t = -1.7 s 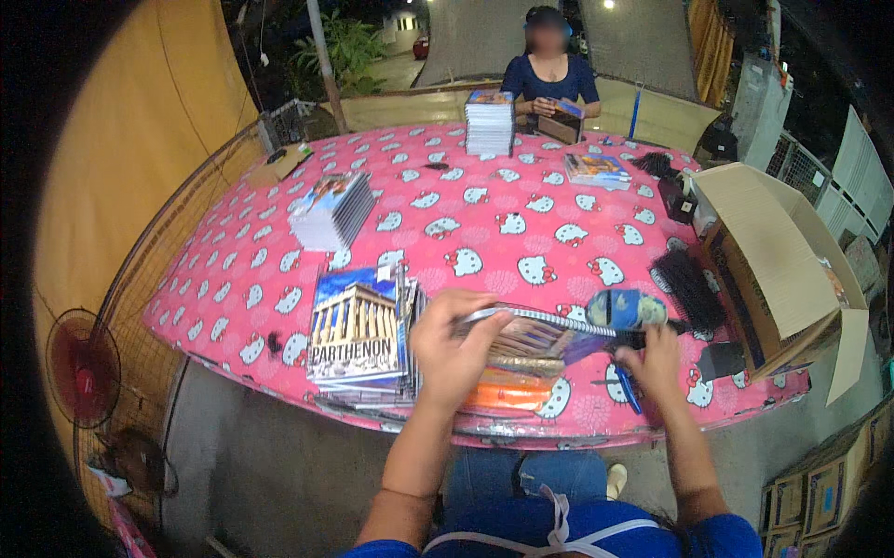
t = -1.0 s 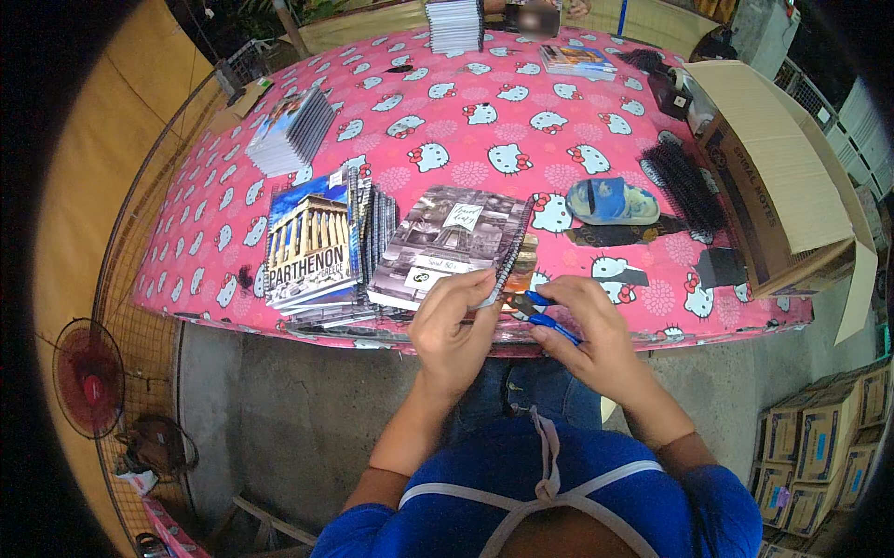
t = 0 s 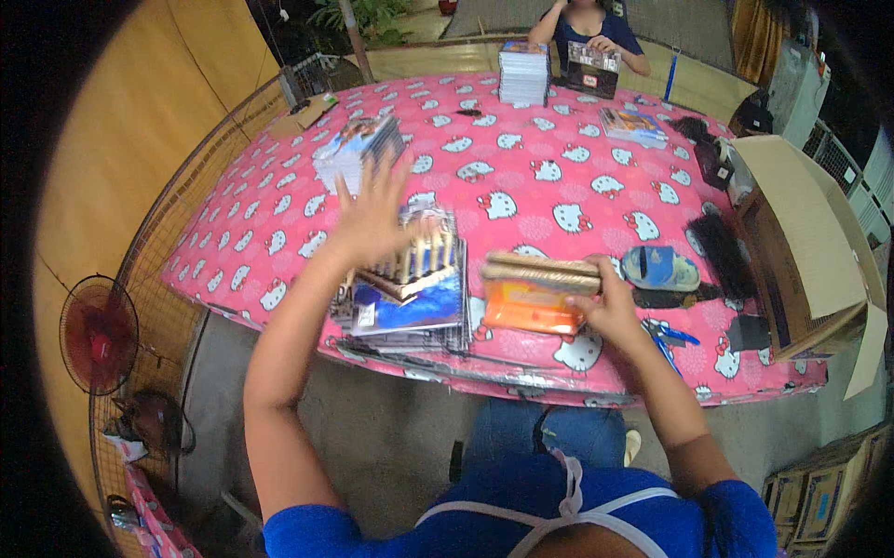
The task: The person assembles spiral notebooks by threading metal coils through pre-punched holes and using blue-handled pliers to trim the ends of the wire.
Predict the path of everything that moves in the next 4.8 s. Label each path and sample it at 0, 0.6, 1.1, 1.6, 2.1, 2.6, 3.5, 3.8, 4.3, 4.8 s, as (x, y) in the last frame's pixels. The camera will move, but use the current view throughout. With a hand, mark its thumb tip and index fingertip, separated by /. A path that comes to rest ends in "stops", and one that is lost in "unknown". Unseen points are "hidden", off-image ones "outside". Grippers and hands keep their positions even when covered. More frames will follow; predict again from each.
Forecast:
Parthenon spiral notebook: (408, 272) (408, 272) (417, 270) (449, 282) (604, 369) (629, 392) (601, 382) (592, 388) (547, 289) (424, 255)
stack of spiral notebooks: (412, 293) (408, 281) (418, 276) (444, 279) (648, 307) (665, 364) (648, 374) (644, 373) (547, 291) (432, 266)
orange binding stand: (538, 292) (582, 209) stops
left hand: (435, 229)/(405, 158) (343, 238)/(384, 264) (382, 249)/(405, 274) (410, 275)/(414, 256) (532, 363)/(601, 290) (598, 352)/(651, 279) (569, 374)/(655, 272) (562, 373)/(636, 300) (541, 239)/(550, 249) (414, 214)/(417, 229)
right hand: (570, 297)/(587, 262) (506, 274)/(499, 286) (444, 246)/(427, 264) (490, 276)/(470, 274) (616, 433)/(657, 377) (615, 451)/(645, 425) (594, 444)/(615, 430) (580, 443)/(598, 430) (598, 306)/(625, 280) (476, 247)/(515, 231)

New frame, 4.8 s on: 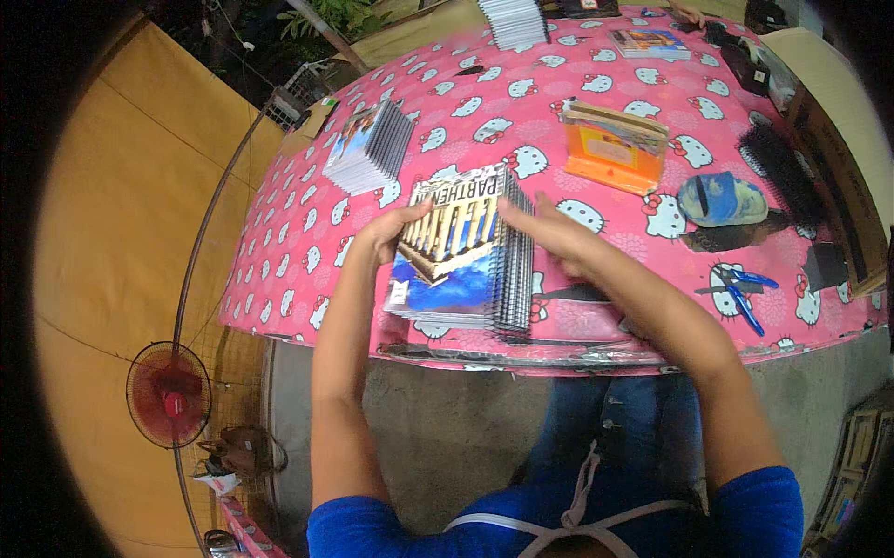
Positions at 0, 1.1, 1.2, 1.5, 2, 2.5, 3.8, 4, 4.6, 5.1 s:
blue-handled pliers: (739, 292) (530, 296) (528, 296) (529, 293) (528, 296) (531, 294) (545, 298) (532, 303) (548, 303) (597, 291)
left hand: (431, 200)/(441, 214) (498, 322)/(475, 320) (498, 323)/(476, 321) (499, 323)/(481, 320) (497, 321)/(481, 323) (498, 318)/(473, 315) (498, 325)/(471, 319) (503, 322)/(474, 318) (499, 326)/(475, 323) (489, 339)/(473, 332)
right hand: (502, 222)/(546, 189) (527, 317)/(520, 277) (527, 318)/(518, 276) (532, 313)/(523, 272) (526, 317)/(551, 271) (530, 313)/(548, 267) (542, 321)/(565, 278) (534, 325)/(558, 283) (550, 332)/(574, 292) (732, 462)/(734, 459)

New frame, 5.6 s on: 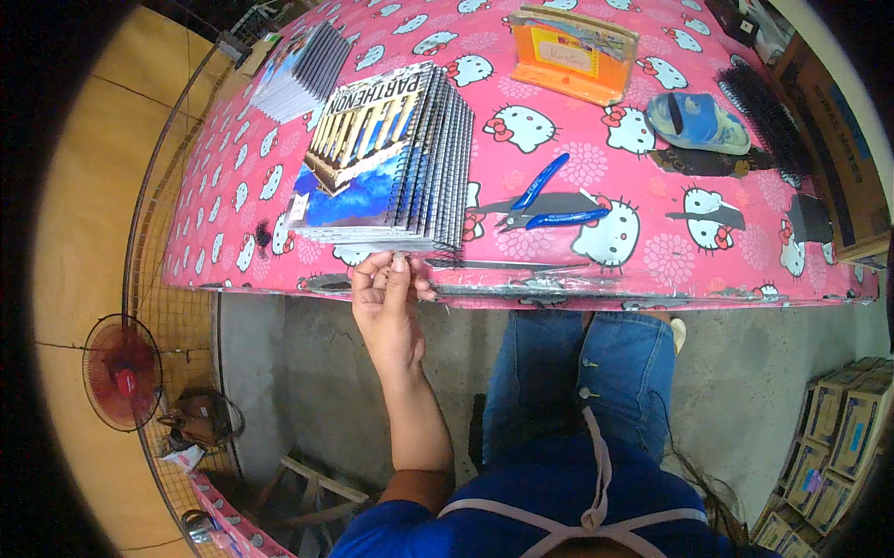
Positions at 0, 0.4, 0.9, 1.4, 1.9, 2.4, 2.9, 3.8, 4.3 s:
blue-handled pliers: (545, 204) (545, 204) (535, 206) (498, 221) (480, 225) (498, 218) (495, 222) (494, 225) (502, 226)
black wire coil offcuts: (408, 268) (414, 269) (422, 270) (423, 266) (422, 268) (421, 274) (430, 269) stops
left hand: (396, 258)/(388, 252) (401, 262)/(395, 253) (444, 258)/(414, 251) (446, 251)/(417, 249) (447, 251)/(418, 249) (446, 254)/(422, 249) (455, 255)/(426, 252) (458, 259)/(423, 252) (450, 258)/(425, 251)
right hand: (658, 439)/(652, 439) (673, 417)/(668, 418) (555, 224)/(536, 170) (498, 243)/(497, 197) (491, 251)/(492, 206) (502, 242)/(514, 194) (501, 247)/(508, 194) (500, 251)/(505, 193) (514, 256)/(531, 213)

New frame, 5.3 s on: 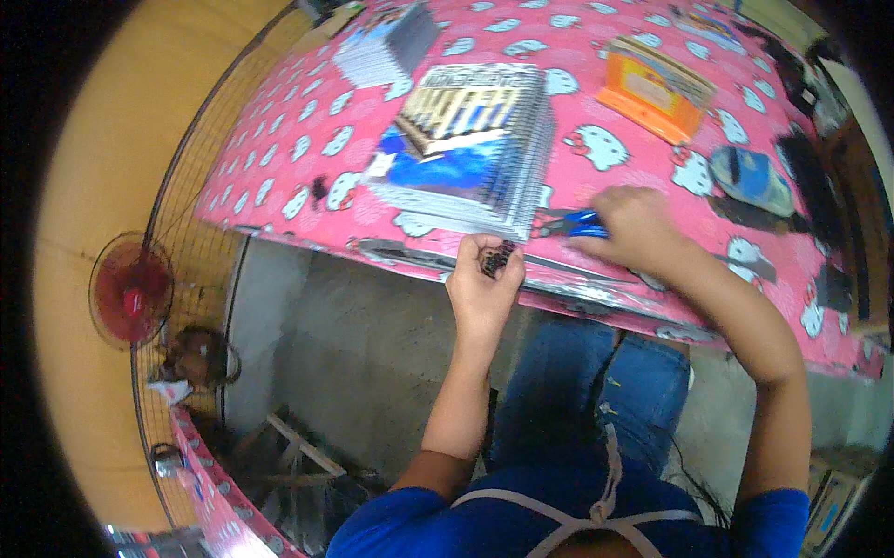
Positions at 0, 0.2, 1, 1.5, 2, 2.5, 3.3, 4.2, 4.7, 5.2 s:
blue-handled pliers: (576, 225) (619, 207) (621, 199) (549, 204) (549, 233) (552, 211) (617, 198) (558, 219) (558, 233) (566, 236)
black wire coil offcuts: (497, 258) (359, 248) (333, 205) (321, 182) stops
left hand: (516, 250)/(494, 243) (376, 226)/(363, 224) (322, 151)/(291, 141) (526, 148)/(540, 118) (530, 159)/(543, 134) (522, 152)/(535, 140) (340, 124)/(334, 124) (549, 166)/(524, 174) stops
right hand: (580, 247)/(603, 216) (619, 223)/(630, 173) (614, 220)/(625, 182) (556, 228)/(549, 184) (541, 212)/(542, 229) (550, 228)/(550, 210) (610, 220)/(616, 177) (566, 244)/(553, 198) (553, 240)/(547, 219) (548, 221)/(564, 240)

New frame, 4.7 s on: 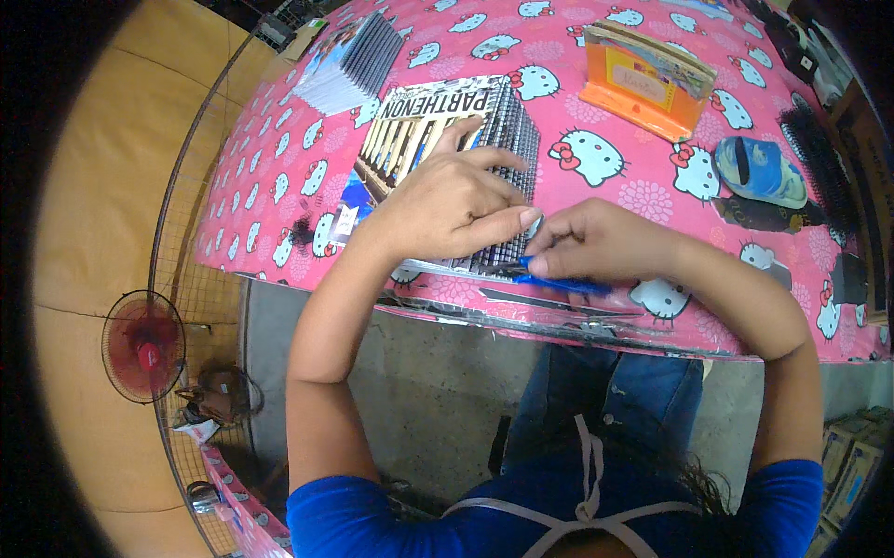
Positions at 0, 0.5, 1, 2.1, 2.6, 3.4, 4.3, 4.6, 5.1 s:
blue-handled pliers: (548, 275) (555, 278) (566, 272) (563, 262) (573, 263) (574, 262) (562, 261) stops
left hand: (527, 211)/(495, 223) (530, 211)/(500, 215) (531, 214)/(507, 215) (524, 221)/(508, 213) (533, 227)/(537, 209) (512, 236)/(518, 227) (509, 233)/(510, 226) stops
right hand: (543, 287)/(535, 257) (534, 267)/(556, 279) (546, 278)/(554, 271) (557, 286)/(558, 248) (574, 288)/(566, 242) (578, 289)/(571, 242) (563, 285)/(570, 251) (558, 281)/(573, 248) (565, 292)/(563, 251)

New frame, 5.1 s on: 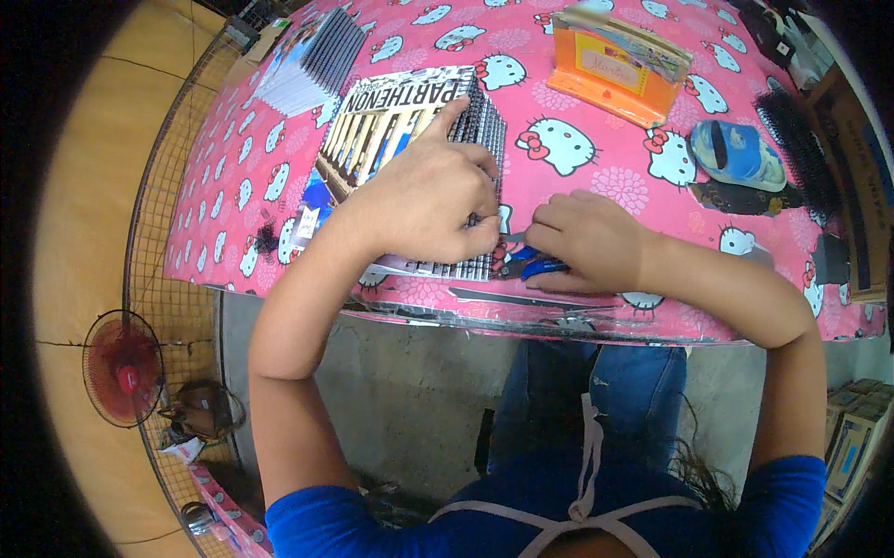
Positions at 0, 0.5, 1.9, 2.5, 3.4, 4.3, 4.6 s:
Parthenon spiral notebook: (384, 149) (384, 149) (407, 113) (428, 107) (390, 127) (382, 132) (382, 132)
stack of spiral notebooks: (404, 170) (404, 170) (413, 132) (434, 130) (405, 147) stops
blue-handled pliers: (534, 264) (587, 225) (671, 185) (671, 185) (671, 185) (582, 183) (504, 197)
left hand: (483, 227)/(476, 219) (245, 159)/(260, 124) (301, 195)/(360, 184) (299, 157)/(297, 155) (305, 144)/(360, 115) (456, 227)/(420, 219) (451, 232)/(428, 222)
right hand: (539, 286)/(535, 245) (587, 250)/(604, 209) (524, 58)/(472, 95) (557, 100)/(547, 85) (459, 116)/(499, 90) (583, 209)/(595, 174) (506, 223)/(510, 172)

